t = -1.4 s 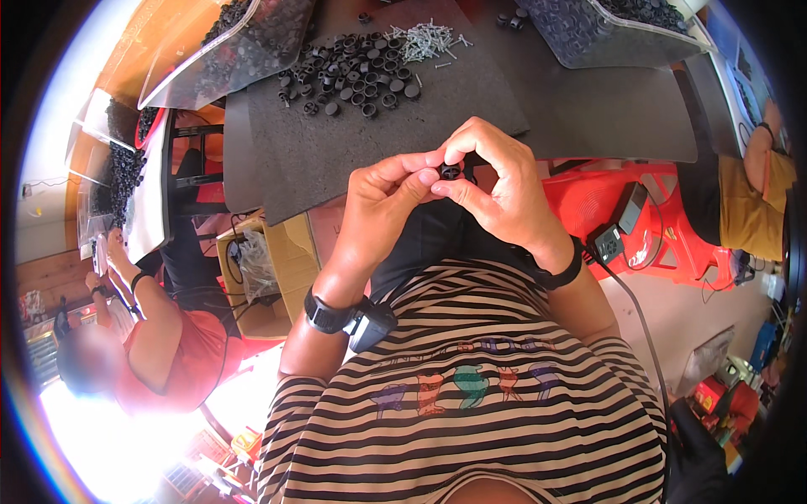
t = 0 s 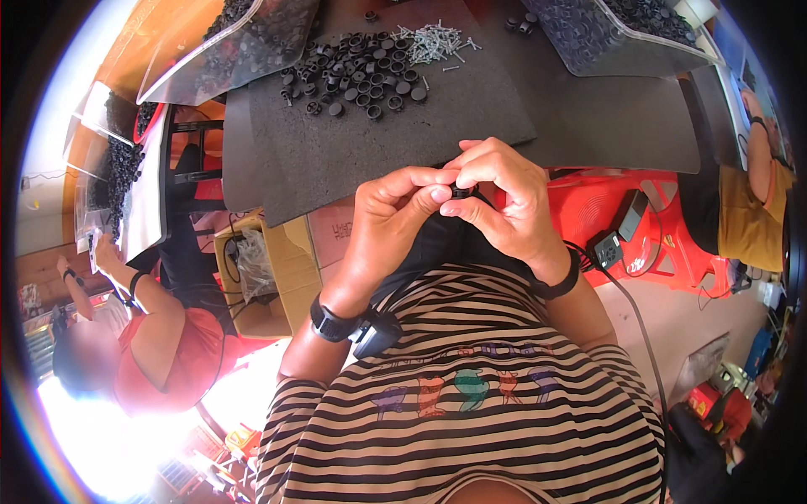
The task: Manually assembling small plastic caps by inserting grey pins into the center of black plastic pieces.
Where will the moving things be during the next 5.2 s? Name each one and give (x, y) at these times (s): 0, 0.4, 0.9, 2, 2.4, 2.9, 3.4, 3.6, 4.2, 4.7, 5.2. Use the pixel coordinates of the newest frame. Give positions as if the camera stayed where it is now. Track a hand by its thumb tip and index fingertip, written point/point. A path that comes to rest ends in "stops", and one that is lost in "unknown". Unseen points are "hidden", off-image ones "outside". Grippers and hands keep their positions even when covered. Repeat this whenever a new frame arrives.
black plastic cap assembly: (460, 192) (462, 191) (470, 185) (481, 165) (485, 157) (483, 184) (453, 199) (451, 201) hidden hidden hidden
left hand: (442, 190)/(454, 176) (444, 191)/(457, 178) (450, 187)/(464, 174) (458, 173)/(477, 149) (459, 177)/(469, 131) (437, 192)/(446, 145) (412, 199)/(426, 169) (433, 206)/(438, 170) (230, 65)/(227, 46) (288, 110)/(285, 96) (306, 114)/(304, 102)
right hand: (440, 212)/(464, 184) (442, 200)/(463, 189) (449, 193)/(471, 182) (464, 161)/(482, 150) (460, 174)/(484, 139) (458, 201)/(482, 163) (435, 207)/(455, 190) (430, 210)/(446, 194) (469, 134)/(473, 112) (470, 134)/(473, 122) (454, 137)/(458, 124)

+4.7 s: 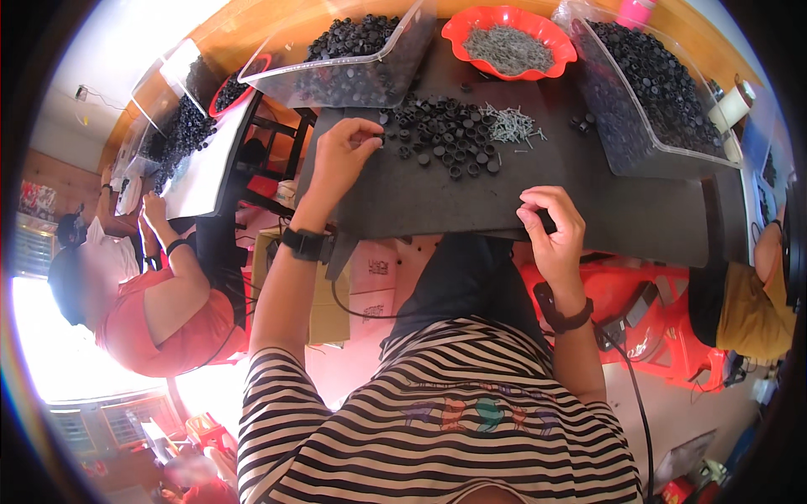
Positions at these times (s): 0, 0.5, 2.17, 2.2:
left hand: (376, 144)/(376, 131) (393, 153)/(393, 142) (512, 191)/(521, 178) (514, 190)/(523, 177)
right hand: (525, 207)/(529, 198) (511, 207)/(517, 197) (530, 195)/(537, 183) (531, 196)/(538, 183)

